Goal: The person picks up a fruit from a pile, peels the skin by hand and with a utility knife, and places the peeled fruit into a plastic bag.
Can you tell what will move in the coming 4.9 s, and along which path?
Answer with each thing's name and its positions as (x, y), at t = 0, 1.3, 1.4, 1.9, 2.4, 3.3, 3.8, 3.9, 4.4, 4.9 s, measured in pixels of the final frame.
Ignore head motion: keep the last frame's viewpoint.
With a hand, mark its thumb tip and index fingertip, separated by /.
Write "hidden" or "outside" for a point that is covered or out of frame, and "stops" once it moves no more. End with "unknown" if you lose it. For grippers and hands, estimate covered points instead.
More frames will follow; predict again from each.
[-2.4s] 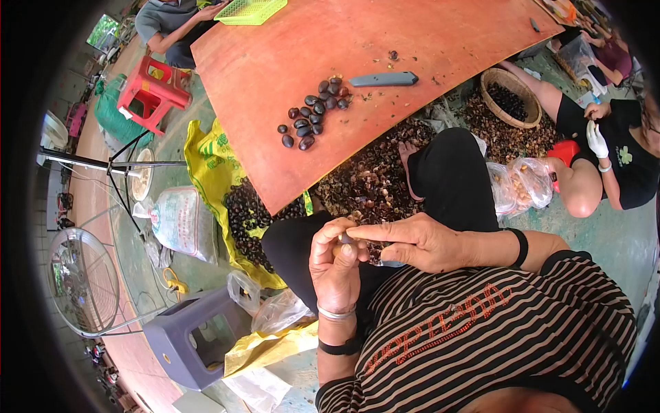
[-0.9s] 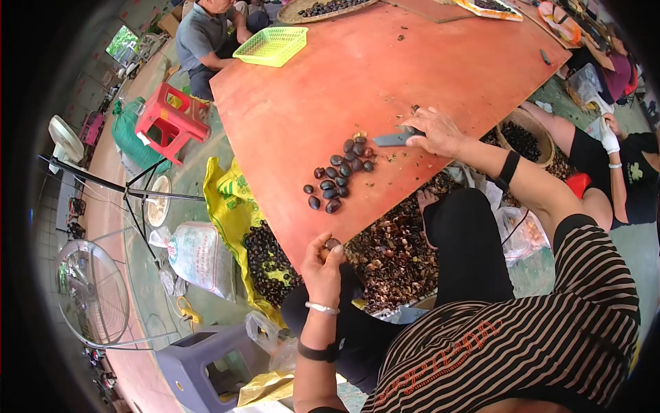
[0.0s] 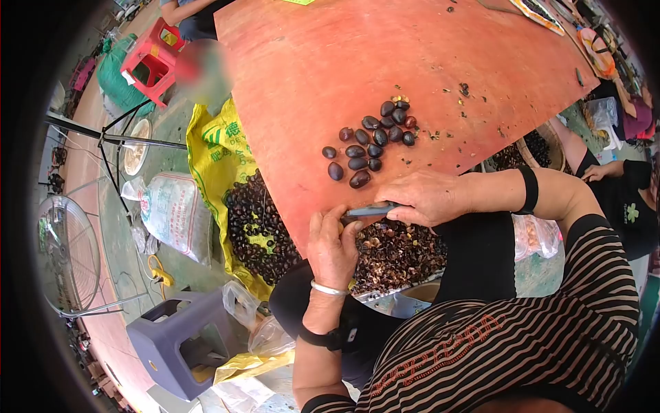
blue-gray utility knife: (371, 211) (469, 123) stops
small dark-skinned fruit: (345, 219) (421, 260) (432, 275) (427, 324) hidden hidden hidden hidden hidden hidden
left hand: (354, 225)/(343, 209) (433, 262)/(419, 244) (442, 280)/(430, 261) (421, 321)/(419, 313) (413, 339)/(409, 334) (394, 365)/(383, 370) (395, 363)/(387, 368) (398, 363)/(389, 367) (397, 353)/(386, 358) (397, 355)/(384, 359)
right hand: (396, 219)/(386, 207) (473, 247)/(448, 224) (464, 281)/(435, 254) (450, 335)/(423, 305) (425, 323)/(401, 305) (408, 348)/(384, 322) (415, 357)/(390, 330) (417, 350)/(393, 324) (413, 346)/(389, 322) (416, 346)/(392, 316)

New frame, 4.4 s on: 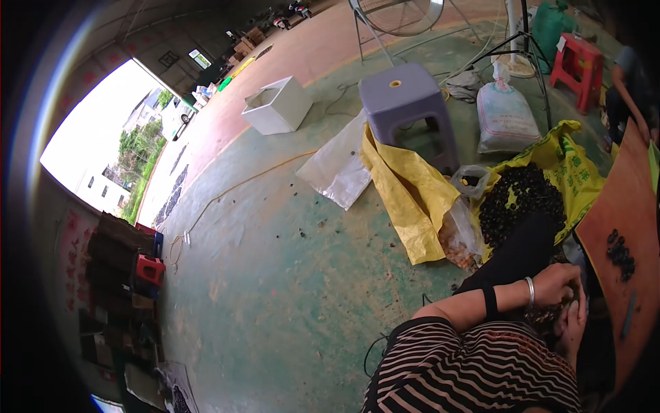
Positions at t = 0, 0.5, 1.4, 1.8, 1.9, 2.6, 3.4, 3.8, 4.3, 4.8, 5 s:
small dark-skinned fruit: hidden hidden (566, 302) (591, 307) (591, 308) (586, 314) (591, 323) (597, 314) stops
left hand: (566, 294)/(572, 283) (566, 293)/(572, 282) (571, 312)/(575, 303) (588, 312)/(593, 300) (586, 315)/(593, 303) (586, 319)/(590, 309) (593, 323)/(597, 311) (593, 317)/(598, 307) stops
right hand: (576, 299)/(578, 283) (571, 305)/(577, 285) (567, 314)/(572, 301) (590, 329)/(596, 308) (586, 330)/(595, 308) (579, 329)/(589, 313) (591, 332)/(594, 320) (593, 333)/(598, 313) (596, 333)/(599, 314) (595, 332)/(601, 314) (593, 332)/(605, 312)

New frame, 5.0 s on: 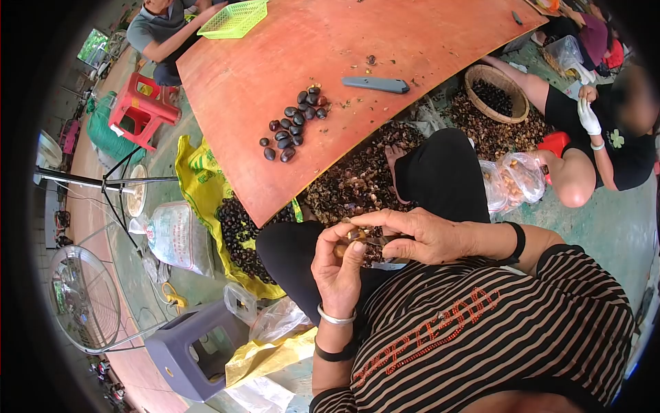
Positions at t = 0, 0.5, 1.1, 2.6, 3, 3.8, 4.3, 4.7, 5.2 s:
small dark-skinned fruit: (354, 235) (368, 247) (361, 244) (356, 258) (354, 251) (359, 242) (354, 232) (359, 227) (367, 228)
left hand: (359, 240)/(347, 226) (371, 251)/(366, 240) (365, 248)/(361, 240) (357, 262)/(338, 233) (359, 256)/(349, 240) (357, 246)/(346, 237) (350, 235)/(344, 222) (362, 228)/(350, 217) (367, 224)/(360, 216)
right hand: (387, 249)/(358, 218) (386, 245)/(357, 223) (389, 249)/(359, 234) (390, 228)/(372, 216) (385, 267)/(358, 241) (379, 250)/(354, 237) (391, 243)/(360, 226) (394, 245)/(360, 220) (394, 239)/(364, 216)

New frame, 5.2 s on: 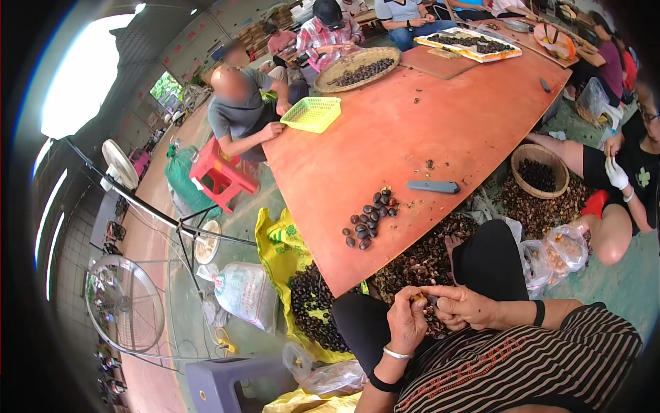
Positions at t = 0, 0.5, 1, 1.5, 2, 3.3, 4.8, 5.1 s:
small dark-skinned fruit: (420, 298) (394, 308) (398, 315) (399, 309) (402, 310) (385, 316) hidden hidden
small metal peeling blade: (432, 300) (424, 289) (412, 314) (415, 316) (416, 314) hidden hidden hidden
left hand: (420, 295)/(415, 290) (390, 308)/(394, 301) (389, 316)/(397, 305) (397, 313)/(395, 297) (403, 312)/(394, 304) (389, 320)/(382, 314) (368, 343)/(364, 341) (371, 341)/(366, 336)
right hand: (437, 306)/(419, 290) (429, 293)/(412, 281) (420, 308)/(395, 308) (419, 320)/(398, 299) (419, 321)/(400, 302) (410, 324)/(392, 310) (393, 333)/(378, 326) (396, 338)/(378, 330)

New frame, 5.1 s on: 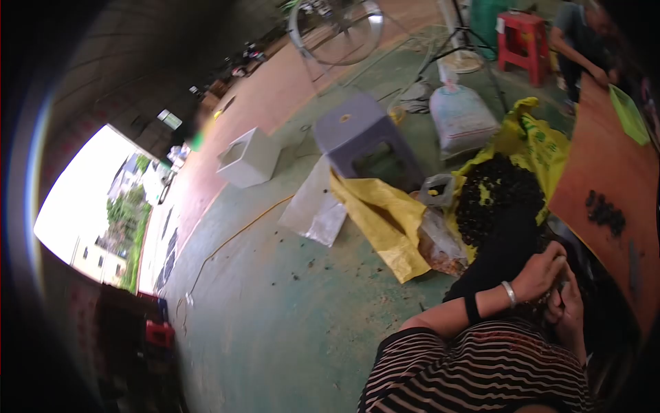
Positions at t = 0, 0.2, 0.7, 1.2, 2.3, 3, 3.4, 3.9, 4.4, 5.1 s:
small dark-skinned fruit: hidden (559, 261) (568, 272) (574, 269) (579, 260) (574, 269) (571, 270) (567, 273) hidden hidden
left hand: (560, 260)/(561, 253) (560, 264)/(564, 252) (570, 275)/(571, 267) (575, 266)/(578, 267) (581, 261)/(581, 253) (575, 274)/(576, 262) (570, 274)/(571, 265) (567, 275)/(568, 269) (556, 267)/(558, 258) (536, 280)/(537, 270)
right hand: (570, 281)/(562, 262) (563, 284)/(560, 263) (577, 286)/(574, 268) (582, 298)/(583, 281) (584, 288)/(588, 268) (571, 287)/(579, 265) (570, 285)/(580, 266) (592, 288)/(593, 277) (560, 286)/(556, 263) (561, 285)/(546, 270)

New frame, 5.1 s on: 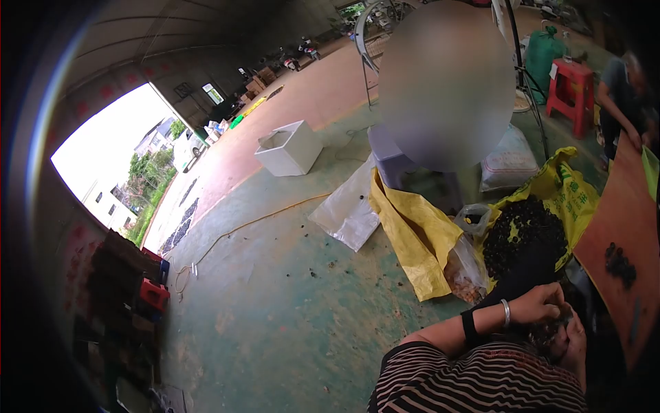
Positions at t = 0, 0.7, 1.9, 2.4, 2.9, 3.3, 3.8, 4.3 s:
small metal peeling blade: hidden (575, 322) hidden hidden hidden hidden hidden (626, 339)
clear plastic bag of peeled fruit: (467, 272) (467, 272) (454, 272) (455, 269) (458, 265) (457, 253) (482, 241) (533, 264)
left hand: (556, 309)/(559, 300) (568, 315)/(575, 306) (449, 269)/(448, 269) (447, 264)/(443, 263) (486, 276)/(481, 265) (483, 267)/(479, 263) (492, 248)/(496, 240) (606, 250)/(612, 243)
right hand: (576, 317)/(565, 304) (575, 329)/(575, 312) (569, 323)/(564, 325) (565, 325)/(561, 326) (566, 328)/(561, 330) (565, 325)/(561, 326) (572, 330)/(568, 331) (620, 348)/(629, 340)

